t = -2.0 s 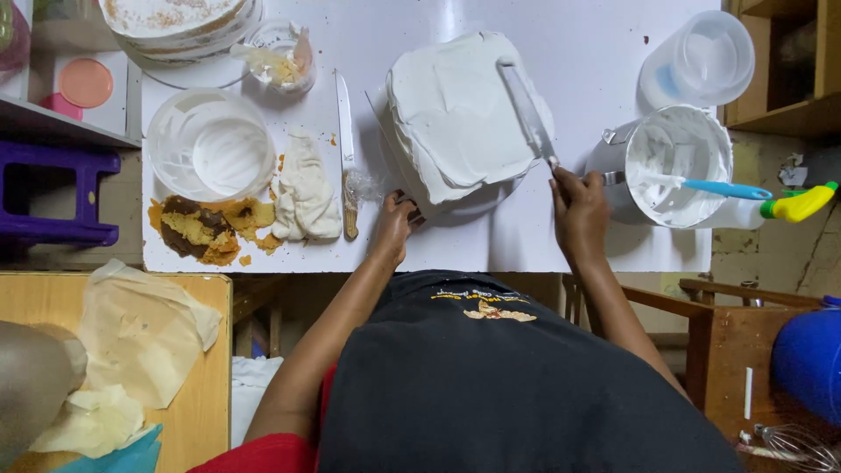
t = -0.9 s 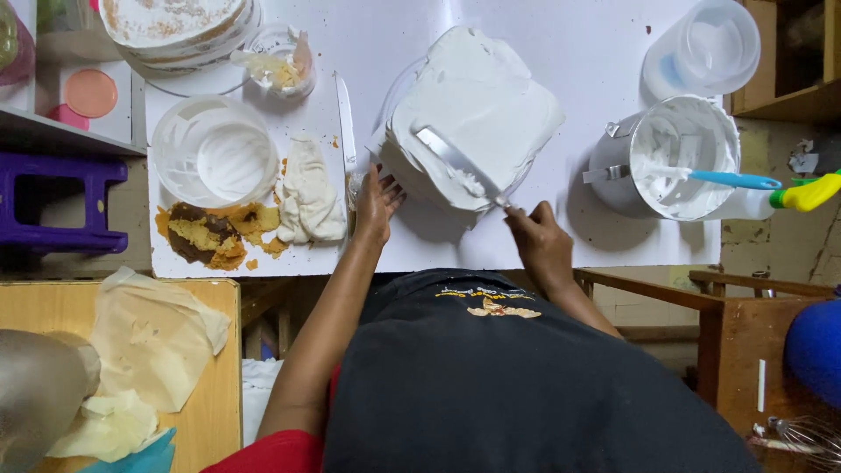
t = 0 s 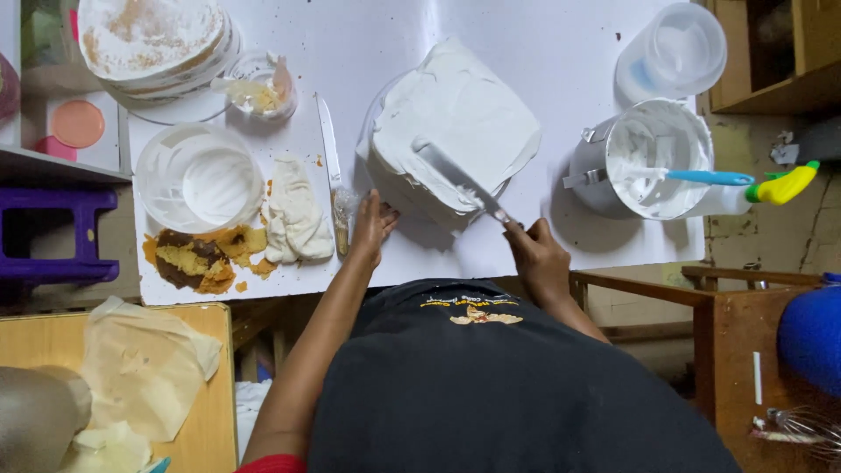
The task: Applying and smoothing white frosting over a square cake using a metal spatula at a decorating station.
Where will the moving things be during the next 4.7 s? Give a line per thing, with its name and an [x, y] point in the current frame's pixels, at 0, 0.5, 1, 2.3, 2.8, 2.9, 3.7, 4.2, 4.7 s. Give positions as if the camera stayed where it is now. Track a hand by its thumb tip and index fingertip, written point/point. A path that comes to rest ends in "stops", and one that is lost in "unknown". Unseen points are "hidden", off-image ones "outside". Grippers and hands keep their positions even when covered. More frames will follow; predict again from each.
metal icing spatula with black handle: [473, 191] [511, 166] [590, 161] [666, 207] [474, 131] [413, 94] [360, 107] [364, 98] [386, 144]
square white frosted cake on board and turntable: [455, 127] [455, 129] [453, 125] [453, 125] [445, 128] [443, 142] [439, 138] stops
left hand: [372, 189]/[370, 193] [386, 212]/[382, 201] [431, 247]/[427, 244] [559, 219]/[546, 207] [444, 225]/[438, 218] [446, 224]/[440, 224] [452, 229]/[450, 235] [445, 230]/[444, 233] [438, 230]/[437, 237]
right hand: [513, 233]/[510, 223] [532, 224]/[535, 218] [628, 239]/[615, 223] [703, 260]/[693, 248] [559, 104]/[523, 106] [467, 58]/[427, 60] [363, 94]/[368, 75] [372, 69]/[364, 73] [390, 115]/[395, 112]

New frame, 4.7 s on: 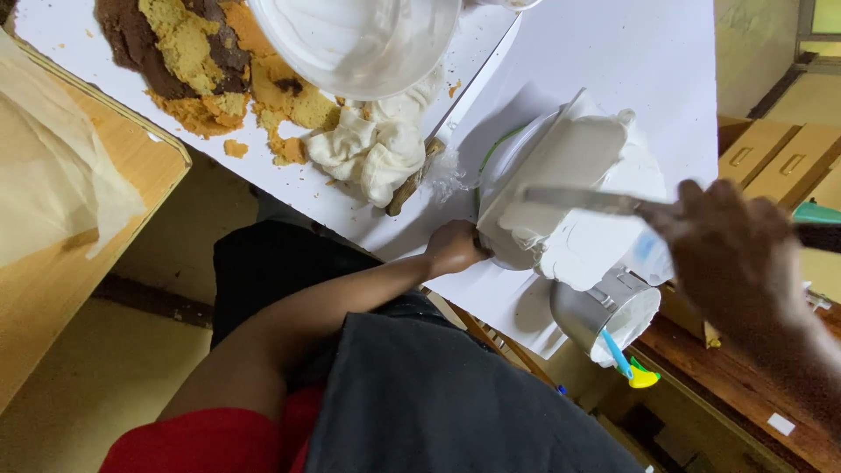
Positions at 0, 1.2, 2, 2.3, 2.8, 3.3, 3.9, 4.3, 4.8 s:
metal icing spatula with black handle: [611, 204] [600, 212] [605, 180] [603, 209] [626, 314] [636, 362] [618, 360] [612, 357] [667, 292]
square white frosted cake on board and turntable: [581, 191] [582, 192] [581, 209] [573, 210] [594, 199] [594, 199] [594, 199] [594, 199] [590, 207]
left hand: [493, 255]/[478, 252] [488, 235]/[484, 231] [493, 186]/[488, 184] [503, 151]/[502, 154] [582, 240]/[596, 222] [606, 344]/[666, 307] [593, 335]/[640, 290] [582, 322]/[625, 291] [506, 274]/[501, 262]
right hand: [667, 206]/[665, 201] [671, 237]/[643, 206] [650, 202]/[645, 186] [651, 215]/[648, 207] unknown

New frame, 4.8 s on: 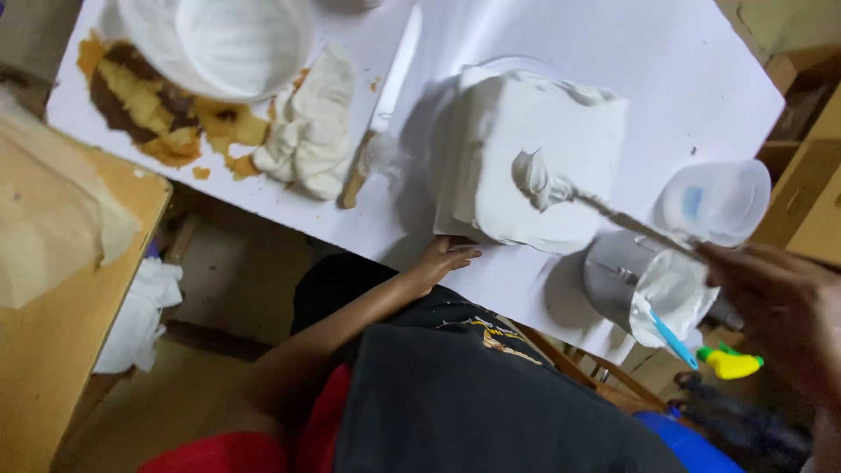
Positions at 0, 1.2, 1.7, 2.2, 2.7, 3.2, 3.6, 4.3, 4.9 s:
metal icing spatula with black handle: [618, 217] [472, 180] [519, 83] [500, 106] [768, 266] [697, 350] [655, 323] [685, 339] [603, 189]
square white frosted cake on board and turntable: [539, 160] [519, 160] [517, 162] [515, 163] [543, 156] [543, 156] [543, 156] [543, 156] [537, 167]
left hand: [477, 250]/[480, 244] [424, 209]/[442, 217] [419, 202]/[436, 209] [406, 187]/[428, 193] [455, 280]/[456, 284] [633, 326]/[666, 272] [637, 314]/[679, 249] [565, 316]/[563, 274] [439, 207]/[437, 181]
right hand: [698, 299]/[690, 250] [541, 194]/[497, 164] [623, 49]/[590, 29] [551, 107]/[537, 88] [822, 315]/[811, 327] [730, 366]/[728, 388] [677, 342]/[669, 355] [693, 387]/[685, 375] [713, 223]/[685, 199]

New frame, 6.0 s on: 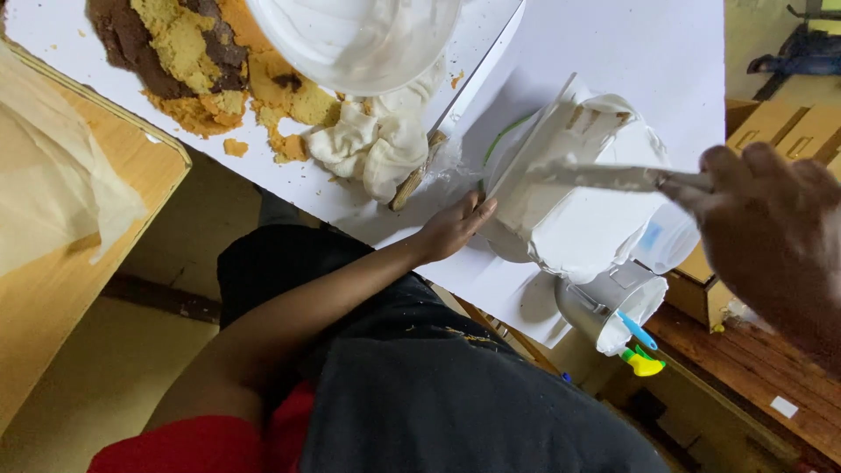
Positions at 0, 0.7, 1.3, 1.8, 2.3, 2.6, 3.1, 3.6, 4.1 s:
metal icing spatula with black handle: [624, 177] [626, 176] [657, 124] [626, 183] [667, 121] [600, 191] [604, 175] [635, 179] [599, 224]
left hand: [491, 203]/[481, 220] [493, 201]/[486, 218] [491, 197]/[490, 196] [492, 177]/[498, 171] [491, 186]/[494, 185] [492, 164]/[499, 161] [497, 185]/[498, 174] [517, 168]/[503, 140] [502, 184]/[489, 168]
right hand: [685, 188]/[675, 164] [702, 202]/[665, 171] [720, 151]/[702, 118] [670, 197]/[669, 176] [733, 135]/[730, 97] [662, 217]/[637, 190] [689, 212]/[642, 183] [683, 202]/[667, 176] [682, 251]/[654, 227]

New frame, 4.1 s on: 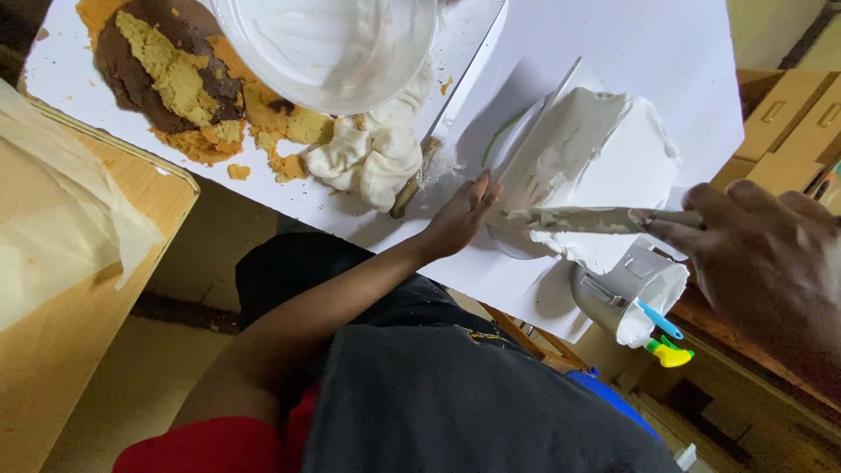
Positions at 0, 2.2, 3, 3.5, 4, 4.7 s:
metal icing spatula with black handle: [598, 221] hidden [603, 246] [661, 354] [590, 379] [587, 373]
left hand: [497, 189]/[487, 172] [499, 201]/[497, 169] [459, 209]/[466, 189] [526, 293]/[510, 288] [638, 339]/[683, 299] [610, 310]/[659, 273]

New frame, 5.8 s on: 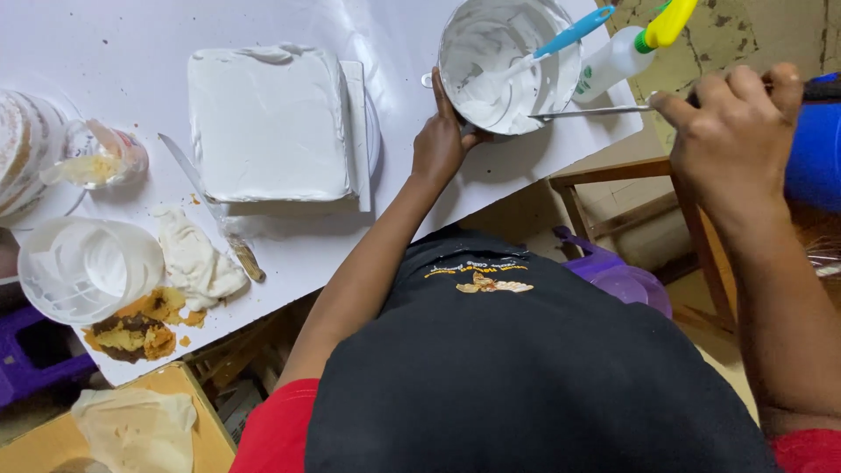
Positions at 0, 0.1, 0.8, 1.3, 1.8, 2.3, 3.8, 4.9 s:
metal icing spatula with black handle: [605, 112] [578, 125] [355, 189] [197, 189] [202, 199] [169, 214] [152, 193] [179, 194]
square white frosted cake on board and turntable: [271, 126] [271, 126] [281, 138] [251, 169] [218, 184] [202, 193] stops
left hand: [488, 135]/[433, 75] [487, 136]/[432, 74] [358, 227]/[353, 210] [277, 239]/[298, 227] [232, 256]/[276, 221] [203, 252]/[243, 218] [169, 245]/[205, 207] [216, 253]/[258, 228]
right hand: [686, 103]/[661, 106] [657, 125]/[638, 116] [407, 182]/[418, 192] [167, 142]/[157, 163] [167, 169]/[178, 174] [132, 188]/[150, 190] [131, 173]/[131, 173] [152, 172]/[158, 166]

